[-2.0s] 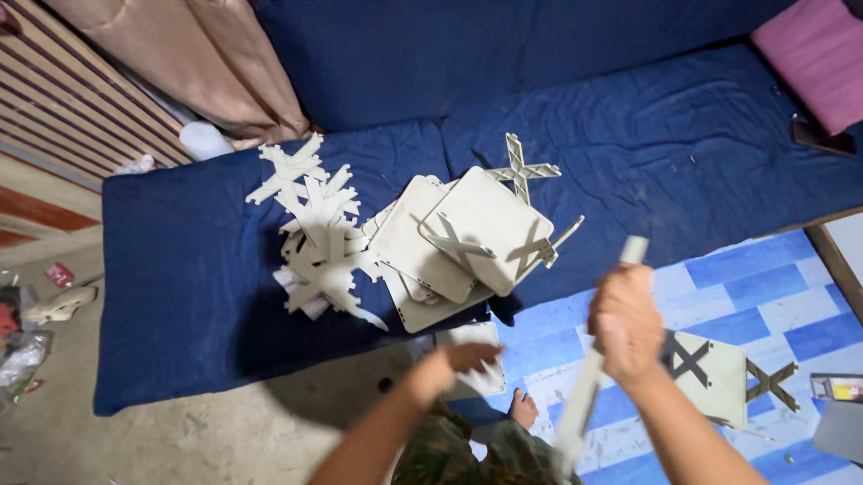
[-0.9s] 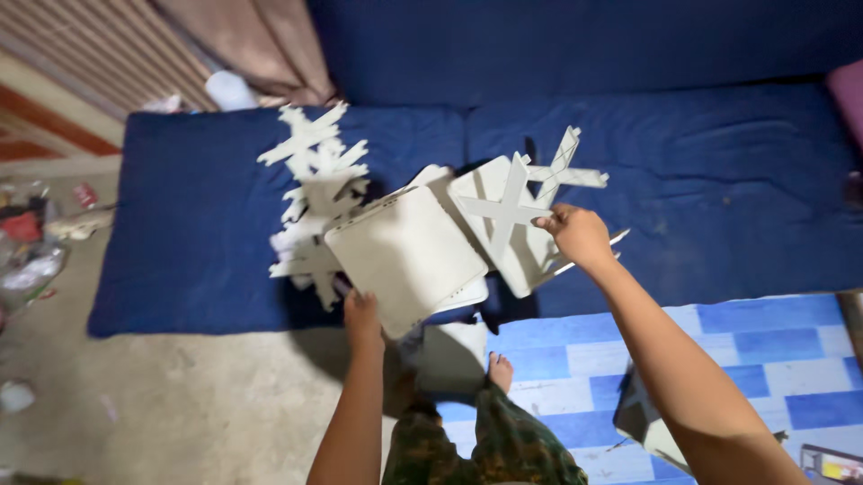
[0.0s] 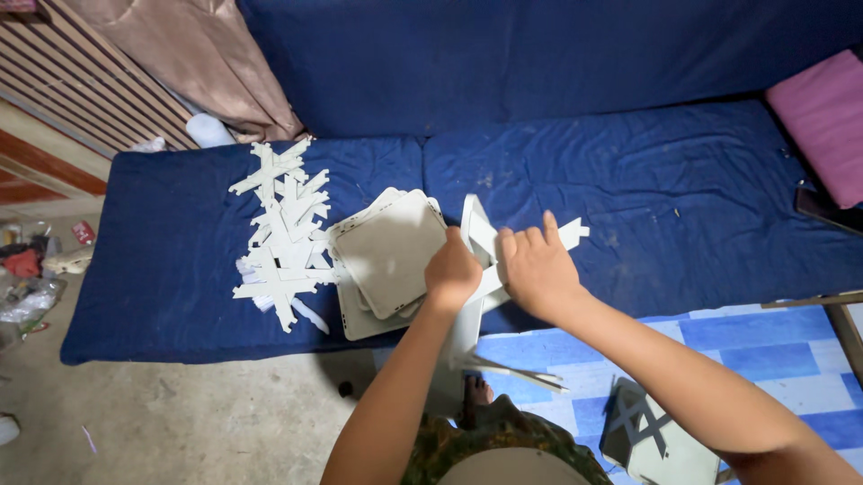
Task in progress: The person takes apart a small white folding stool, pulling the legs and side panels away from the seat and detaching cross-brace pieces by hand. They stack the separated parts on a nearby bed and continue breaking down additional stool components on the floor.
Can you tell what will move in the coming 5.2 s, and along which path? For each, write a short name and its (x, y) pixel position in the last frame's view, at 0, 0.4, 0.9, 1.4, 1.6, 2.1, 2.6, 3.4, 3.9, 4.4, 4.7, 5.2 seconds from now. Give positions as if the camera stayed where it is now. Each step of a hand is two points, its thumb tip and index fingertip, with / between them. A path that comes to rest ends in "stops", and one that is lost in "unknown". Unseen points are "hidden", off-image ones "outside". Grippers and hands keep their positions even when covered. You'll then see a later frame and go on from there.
white square stool panel: (469, 283) (468, 312) (469, 318) (510, 375) (509, 376) (501, 324) (498, 264) (339, 401) (299, 374) (403, 275) (479, 261) (486, 282)
white X-shaped cross brace: (529, 259) (529, 287) (535, 292) (608, 325) (612, 331) (612, 300) (595, 289) (418, 218) (231, 278) stops
white X-shaped cross brace: hidden hidden hidden hidden hidden hidden hidden (387, 318) (350, 286) (479, 236) (438, 261) (423, 269)
white X-shaped cross brace: (512, 373) (502, 391) (506, 393) (616, 422) (614, 426) (575, 400) (544, 397) (437, 418) (398, 401) (447, 388) (470, 358) (456, 378)
left hand: (468, 254)/(456, 241) (465, 260)/(457, 244) (487, 277)/(478, 237) (521, 226)/(481, 258) (521, 234)/(479, 267) (530, 261)/(483, 204) (497, 302)/(479, 273) (312, 410)/(310, 388) (267, 393)/(271, 371) (338, 307)/(345, 295) (350, 249)/(332, 219) (439, 272)/(439, 225)
right hand: (510, 282)/(505, 233) (519, 298)/(520, 282) (528, 303)/(525, 285) (580, 326)/(579, 294) (589, 345)/(588, 304) (588, 299)/(590, 268) (604, 297)/(596, 263) (420, 224)/(428, 213) (337, 240)/(327, 217) (455, 228)/(454, 234) (481, 233)/(492, 226) (491, 239)/(504, 207)

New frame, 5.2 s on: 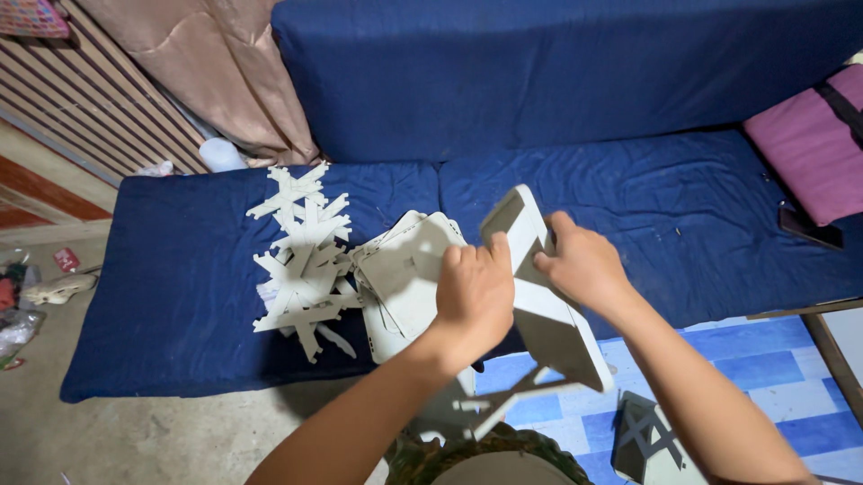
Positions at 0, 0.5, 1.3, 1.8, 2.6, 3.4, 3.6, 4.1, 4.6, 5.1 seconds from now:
white square stool panel: (546, 296) (564, 333) (577, 363) (576, 368) (498, 261) (519, 321) (515, 324) (538, 244) (518, 273) (490, 269)
white X-shaped cross brace: (485, 286) (484, 311) (507, 357) (504, 354) (408, 281) (434, 310) (434, 313) (358, 280) (285, 297) (285, 297)
white X-shaped cross brace: (512, 395) (502, 431) hidden hidden (500, 392) (475, 439) (480, 448) (483, 360) (391, 317) (441, 255)
left hand: (493, 290)/(494, 244) (489, 319)/(501, 278) (523, 353)/(531, 292) (518, 351)/(529, 293) (428, 280)/(417, 223) (442, 319)/(445, 252) (441, 322)/(443, 269) (365, 298)/(344, 248) (330, 329)/(281, 327) (377, 280)/(363, 279)
right hand: (539, 257)/(549, 227) (555, 239)/(538, 212) (576, 214)/(578, 262) (591, 214)/(583, 265) (534, 312)/(519, 266) (497, 282)/(488, 204) (490, 270)/(475, 202) (570, 202)/(549, 146) (556, 234)/(564, 182) (551, 249)/(565, 219)

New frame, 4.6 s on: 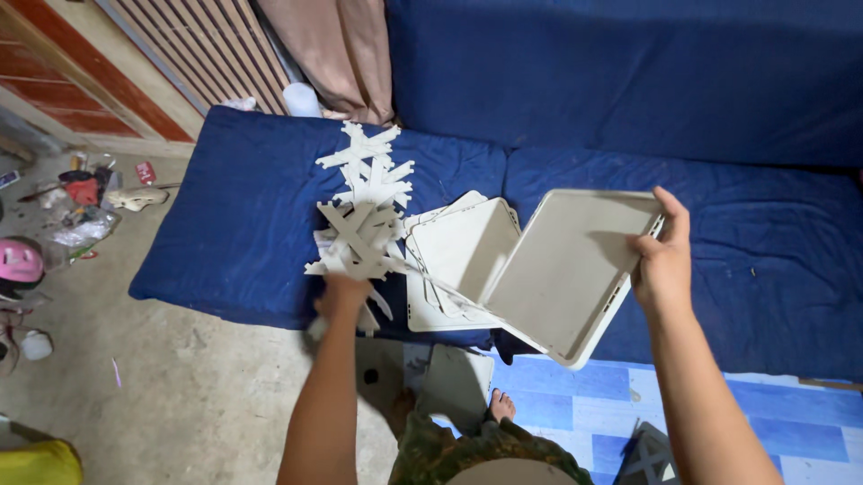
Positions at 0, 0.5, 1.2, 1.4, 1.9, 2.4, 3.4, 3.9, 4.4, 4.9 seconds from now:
white square stool panel: (573, 273) (540, 264) (475, 222) (477, 241) (454, 274) (387, 272) (467, 255) stops
white X-shaped cross brace: (438, 286) (496, 238) (545, 228) (548, 244) (518, 271) (553, 256) (519, 286) (353, 231) (352, 233) hidden
left hand: (372, 284)/(328, 271) (432, 247)/(417, 243) (480, 234)/(458, 209) (485, 236)/(469, 218) (459, 248)/(450, 232) (376, 235)/(357, 209) (470, 309)/(479, 296) (357, 264)/(350, 254) (444, 315)/(417, 287) outside/(424, 484)
right hand: (630, 241)/(654, 189) (614, 257)/(636, 230) (570, 288)/(581, 221) (531, 286)/(526, 205) (503, 279)/(501, 250) (532, 263)/(538, 222) (489, 284)/(527, 247) (451, 339)/(475, 311) outside outside

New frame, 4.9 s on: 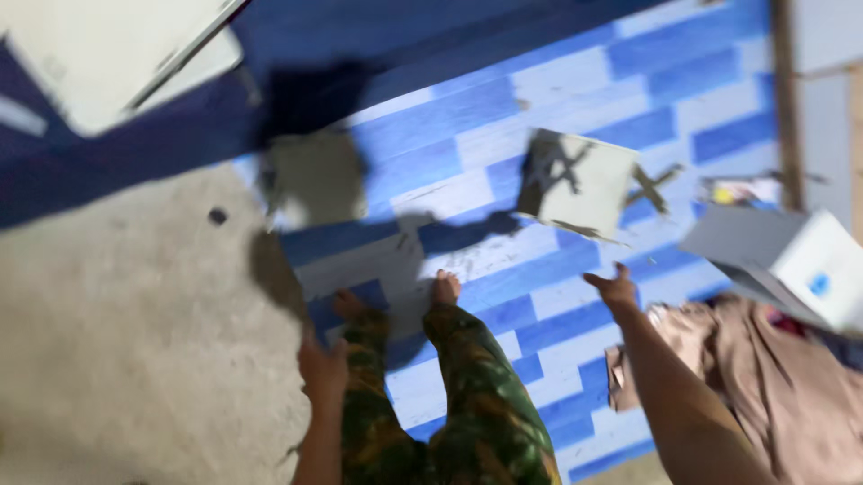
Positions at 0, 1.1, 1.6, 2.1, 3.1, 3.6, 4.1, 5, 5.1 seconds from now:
white two-tier stool section: (576, 183) (429, 240) (268, 265) (262, 292) outside outside outside outside outside
white X-shaped cross brace: hidden hidden (361, 251) (385, 262) (581, 392) outside outside outside outside
white X-shaped cross brace: hidden hidden (344, 166) (375, 166) (688, 333) (609, 362) (582, 423) (466, 465) (464, 447)
white X-shaped cross brace: hidden hidden hidden hidden (634, 461) outside outside outside outside
white stool piece with cross braces: hidden hidden hidden (311, 434) (413, 337) (433, 403) stops
left hand: (341, 345)/(315, 335) (346, 375)/(331, 377) (387, 326)/(384, 326) (333, 359)/(332, 357) (381, 337)/(369, 322) (482, 413)/(434, 401) (477, 455)/(422, 406) outside/(347, 450) (409, 473)/(344, 434)
right hand: (576, 276)/(618, 259) (469, 220)/(475, 199) (375, 220)/(370, 211) (401, 228)/(395, 218) (651, 351)/(648, 340) (654, 453)/(650, 441) outside/(655, 476) outside outside/(449, 482)

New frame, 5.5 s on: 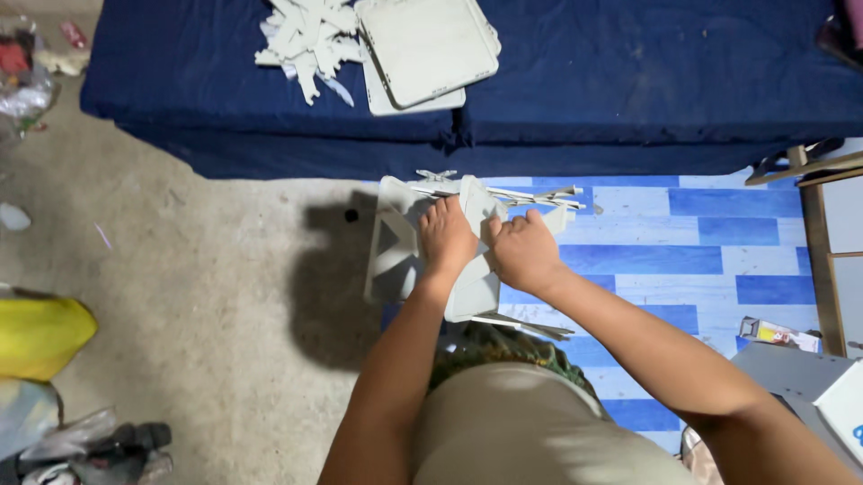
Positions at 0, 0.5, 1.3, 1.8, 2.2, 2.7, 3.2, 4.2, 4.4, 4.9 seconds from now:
white two-tier stool section: (429, 249) (453, 242) (373, 221) (416, 194) (410, 223) (418, 220) (447, 187) (489, 101) (514, 84) (472, 132)
white X-shaped cross brace: (523, 245) (534, 254) (575, 180) (583, 159) (572, 150) (462, 2) (437, 8) stops
white X-shaped cross brace: (533, 197) (558, 191) (461, 151) (490, 90) (467, 115) (441, 101) (447, 74) (375, 87) (391, 59) (407, 90)
white X-shaped cross brace: (523, 325) (541, 315) (469, 265) (531, 221) (516, 236) (523, 222) (556, 215) (420, 198) (427, 177) (431, 154)
left hand: (464, 224)/(456, 208) (487, 221)/(484, 203) (402, 187)/(396, 174) (428, 146)/(415, 129) (415, 180)/(397, 164) (381, 208)/(367, 191) (379, 191)/(367, 163) (353, 73)/(369, 84) (417, 110)/(427, 90) (422, 126)/(442, 105)
right hand: (503, 256)/(500, 229) (528, 260)/(525, 222) (578, 168)/(580, 142) (591, 155)/(593, 110) (566, 161)/(592, 109) outside (522, 95)/(515, 81) (466, 143)/(474, 129) (477, 144)/(486, 138) (484, 139)/(515, 111)

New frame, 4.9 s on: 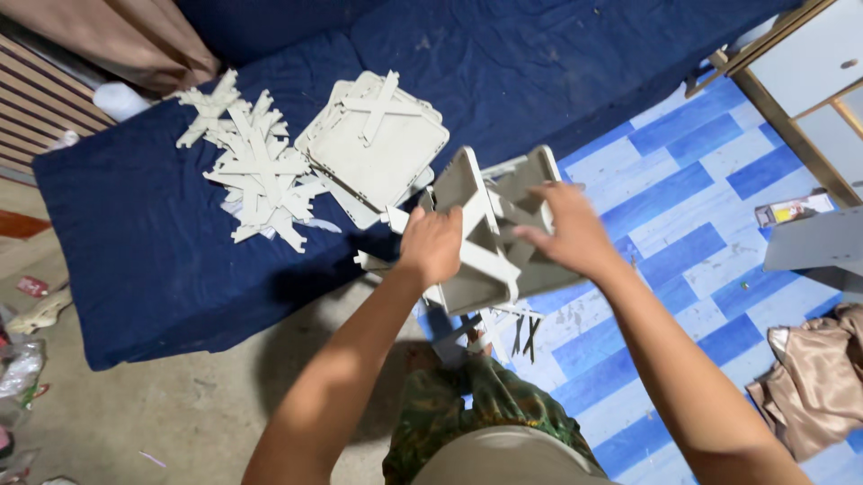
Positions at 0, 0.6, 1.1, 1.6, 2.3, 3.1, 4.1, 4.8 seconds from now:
white two-tier stool section: (499, 229) (570, 195) (574, 174) (483, 206) (425, 192) (459, 208) (400, 238) (415, 247)
white X-shaped cross brace: (438, 240) (435, 261) (419, 211) (241, 190) (219, 195) stops
white X-shaped cross brace: (464, 259) (452, 232) (455, 234) (371, 246) (303, 203) (323, 194) (463, 191) (478, 200)
left hand: (447, 243)/(454, 216) (451, 264)/(441, 226) (420, 219)/(415, 178) (262, 212)/(234, 187) (393, 189)/(377, 163) (350, 202)/(348, 178) (428, 218)/(407, 216) (445, 216)/(425, 205)
right hand: (519, 235)/(529, 195) (549, 176)/(557, 149) (543, 165)/(548, 136) (469, 176)/(463, 170) (384, 202)/(389, 148) (553, 174)/(534, 179) (451, 179)/(442, 180) (465, 190)/(460, 188)

